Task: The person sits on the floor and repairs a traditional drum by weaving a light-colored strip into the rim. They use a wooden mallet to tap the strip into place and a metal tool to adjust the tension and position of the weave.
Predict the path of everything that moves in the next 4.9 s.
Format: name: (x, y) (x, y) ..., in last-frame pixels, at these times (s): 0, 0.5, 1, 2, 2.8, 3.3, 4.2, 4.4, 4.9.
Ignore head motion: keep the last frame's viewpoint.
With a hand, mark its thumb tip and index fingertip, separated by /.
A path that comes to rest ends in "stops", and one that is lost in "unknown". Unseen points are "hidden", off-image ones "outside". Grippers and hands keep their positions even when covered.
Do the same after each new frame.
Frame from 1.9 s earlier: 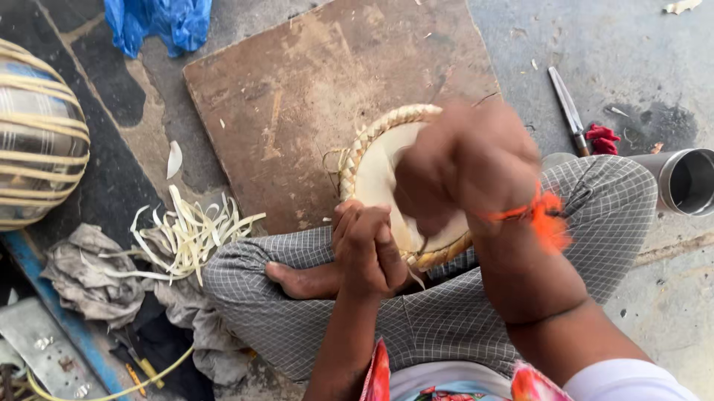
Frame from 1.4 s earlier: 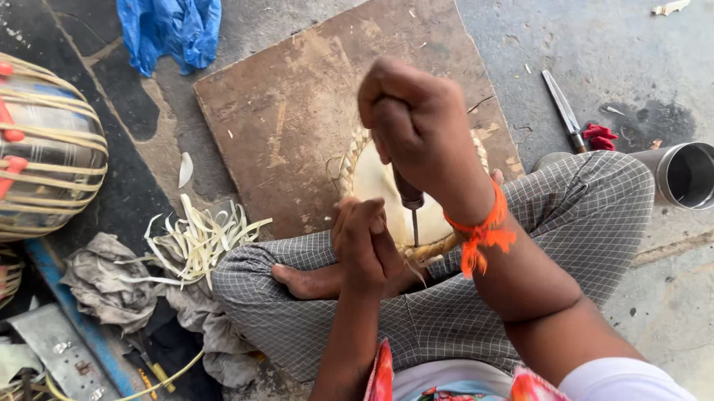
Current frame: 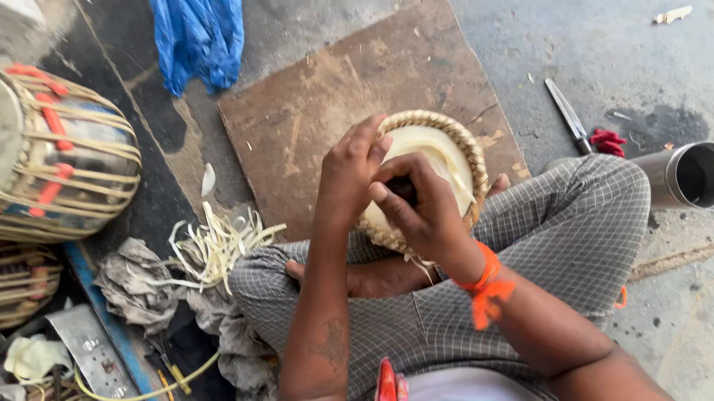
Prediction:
wooden-handled metal awl: (403, 193) (414, 188) (417, 188) (422, 188) (493, 145) (423, 201) (410, 179) (411, 203) (411, 203)
small drum with braided rim and cream head: (418, 180) (416, 183) (414, 176) (413, 184) (410, 190) (402, 178) (414, 186) (420, 185) (422, 187)
left hand: (388, 134)/(380, 112) (384, 141)/(375, 118) (379, 138)/(373, 117) (381, 137)/(378, 118) (379, 142)/(375, 124) (377, 134)/(375, 115) (358, 126)/(355, 106) (364, 217)/(358, 222) (408, 256)/(401, 254)
right hand: (377, 189)/(385, 180) (398, 186)/(402, 203) (402, 185)/(418, 217) (413, 202)/(395, 186) (565, 113)/(488, 93) (454, 151)/(421, 169) (384, 180)/(392, 149) (453, 210)/(469, 171) (443, 225)/(444, 219)

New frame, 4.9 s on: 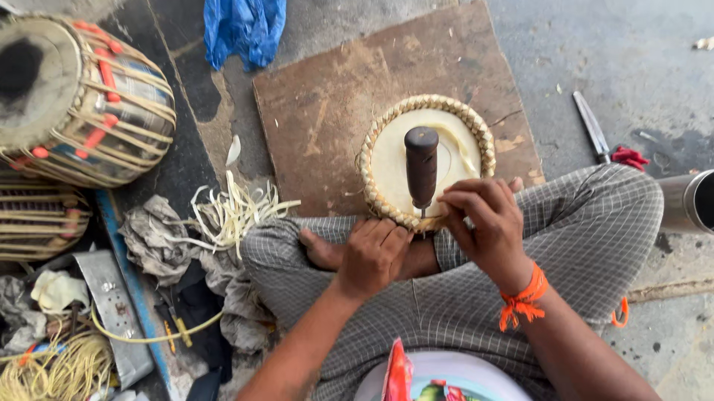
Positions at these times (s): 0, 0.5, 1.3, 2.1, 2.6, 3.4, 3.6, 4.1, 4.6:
wooden-handled metal awl: (422, 170) (422, 170) (422, 170) (422, 170) (422, 170) (422, 170) (422, 170) (422, 170) (445, 167)
small drum with braided rim and cream head: (427, 163) (425, 176) (425, 176) (425, 176) (425, 176) (425, 176) (425, 176) (424, 172) (432, 183)
pale rawhide weaving strip: (431, 240) (431, 240) (412, 265) (411, 260) (403, 257) (408, 253) (408, 250) (412, 247) (413, 226)
left hand: (410, 237)/(404, 235) (399, 233)/(388, 227) (418, 259)/(414, 257) (426, 266)/(427, 255) (417, 255)/(418, 252) (414, 242)/(413, 246) (417, 241)/(416, 240) (417, 235)/(397, 227) (432, 252)/(442, 243)
right hand: (445, 205)/(446, 197) (445, 250)/(445, 245) (427, 277)/(421, 280) (439, 270)/(437, 253) (500, 224)/(505, 219) (471, 249)/(470, 242) (470, 251)/(469, 244) (468, 203)/(477, 191) (464, 168)/(440, 122)

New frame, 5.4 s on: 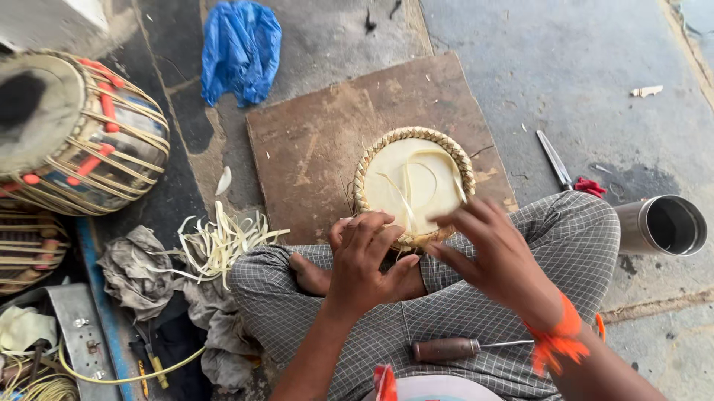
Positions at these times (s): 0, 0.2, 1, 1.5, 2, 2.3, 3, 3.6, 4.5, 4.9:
wooden-handled metal awl: (455, 350) (455, 350) (455, 350) (455, 350) (450, 362) (438, 317) (435, 133) (474, 178) (445, 202) (493, 235)
small drum with braided rim and cream head: (413, 186) (420, 188) (409, 192) (407, 194) (407, 194) (407, 194) (400, 182) (402, 178) (401, 171) (399, 166)
pale rawhide weaving strip: (399, 197) (423, 248) (436, 196) (438, 191) (417, 186) stops
left hand: (417, 259)/(400, 228) (421, 248)/(404, 231) (417, 259)/(397, 236) (377, 304)/(371, 295) (345, 273)/(335, 265) (396, 226)/(382, 205) (421, 215)/(399, 174) (411, 193)/(396, 171) (389, 191)/(393, 172) (394, 185)/(392, 165)
right hand: (436, 261)/(433, 235) (421, 242)/(424, 229) (429, 194)/(431, 187) (457, 181)/(458, 177) (436, 378)/(422, 351) (456, 344)/(433, 313) (461, 126)/(474, 106) (540, 150)/(500, 170) (484, 200)/(460, 213) (539, 250)/(490, 239)

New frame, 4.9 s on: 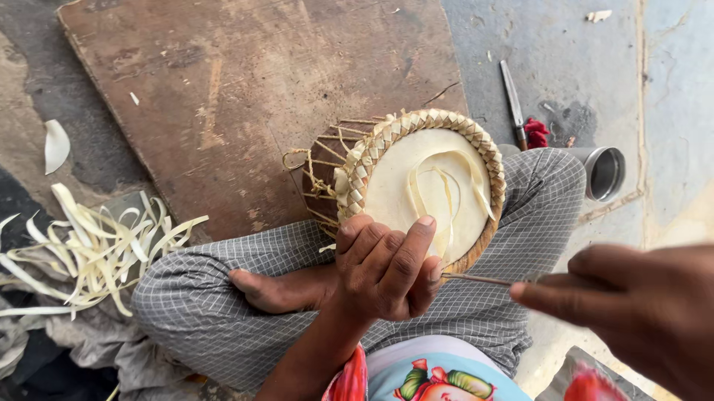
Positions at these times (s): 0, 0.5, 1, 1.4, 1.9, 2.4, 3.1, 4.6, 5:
wooden-handled metal awl: (524, 286) (541, 298) (543, 334) (533, 309) (519, 315) (496, 311) (498, 330) (494, 338) (494, 338)
small drum with braided rim and cream head: (419, 193) (421, 194) (424, 198) (421, 194) (433, 199) (442, 202) (444, 228) (444, 228) (429, 235)
pale rawhide weaving strip: (416, 167) (416, 167) (416, 167) (416, 167) (416, 167) (416, 167) (391, 193) (454, 280) (382, 229)
left hand: (434, 256)/(428, 215) (434, 256)/(429, 217) (436, 257)/(432, 225) (446, 260)/(435, 231) (453, 270)/(443, 238) (451, 255)/(441, 232) (377, 143)/(361, 152) (519, 341)/(502, 312) (429, 290)/(412, 278)
right hand: (585, 321)/(520, 289) (578, 340)/(525, 299) (547, 354)/(516, 305) (532, 335)/(511, 287) (510, 340)/(494, 293) (492, 330)/(476, 279) (495, 335)/(463, 288) (517, 339)/(515, 317) (499, 321)/(497, 264)

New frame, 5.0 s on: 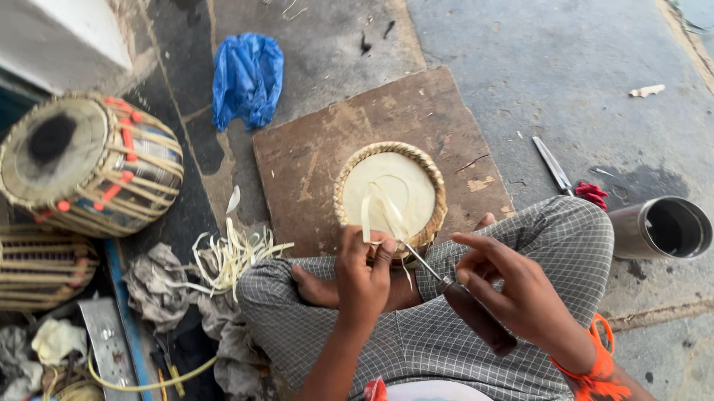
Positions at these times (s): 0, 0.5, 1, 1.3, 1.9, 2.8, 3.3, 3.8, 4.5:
wooden-handled metal awl: (471, 312) (471, 307) (470, 304) (471, 306) (481, 346) (466, 347) stops
small drum with braided rim and cream head: (389, 200) (390, 194) (387, 193) (388, 191) (382, 185) (389, 191) stops
pale rawhide weaving strip: (371, 206) (383, 200) (381, 201) (380, 196) (389, 208) (441, 282) (403, 272) (416, 267) (420, 282)
left hand: (396, 241)/(390, 238) (388, 234)/(380, 235) (397, 236)/(387, 242) (410, 240)/(394, 237) (396, 236)/(384, 228) (392, 240)/(387, 217) (404, 224)/(393, 221) (397, 229)/(387, 219) (395, 261)/(388, 244)
right hand: (459, 278)/(454, 234) (466, 300)/(443, 266) (469, 297)/(445, 267) (447, 291)/(426, 270) (482, 356)/(460, 327) (534, 280)/(512, 298) (412, 267)/(410, 273) (423, 264)/(409, 275) (411, 265)/(414, 280)

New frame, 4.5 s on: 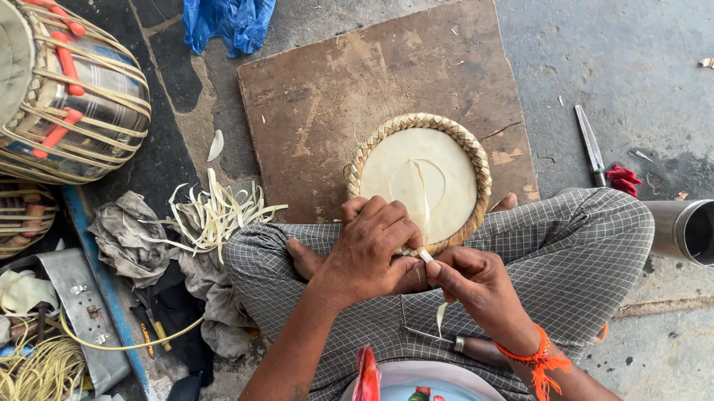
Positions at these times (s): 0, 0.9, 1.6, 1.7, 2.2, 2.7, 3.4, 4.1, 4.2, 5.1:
wooden-handled metal awl: (476, 349) (554, 364) (528, 188) (524, 187) (488, 211) (504, 282) (519, 291) (540, 323) (537, 318) (533, 313)
small drum with braided rim and cream head: (418, 185) (422, 184) (418, 179) (419, 177) (422, 180) (424, 186) (409, 187) (399, 180) stops
left hand: (416, 264)/(411, 247) (424, 271)/(419, 247) (437, 262)/(427, 246) (438, 261)/(426, 245) (440, 261)/(430, 242) (442, 265)/(432, 243) (444, 263)/(431, 245) (434, 258)/(425, 242) (433, 259)/(425, 242) (433, 263)/(424, 249)
right hand: (432, 268)/(432, 282) (560, 392)/(543, 348) (599, 178)/(560, 144) (588, 178)/(563, 135) (492, 233)/(536, 174) (492, 293)/(521, 263) (511, 335)/(494, 277) (533, 350)/(513, 295) (526, 338)/(506, 289) (559, 338)/(528, 303)

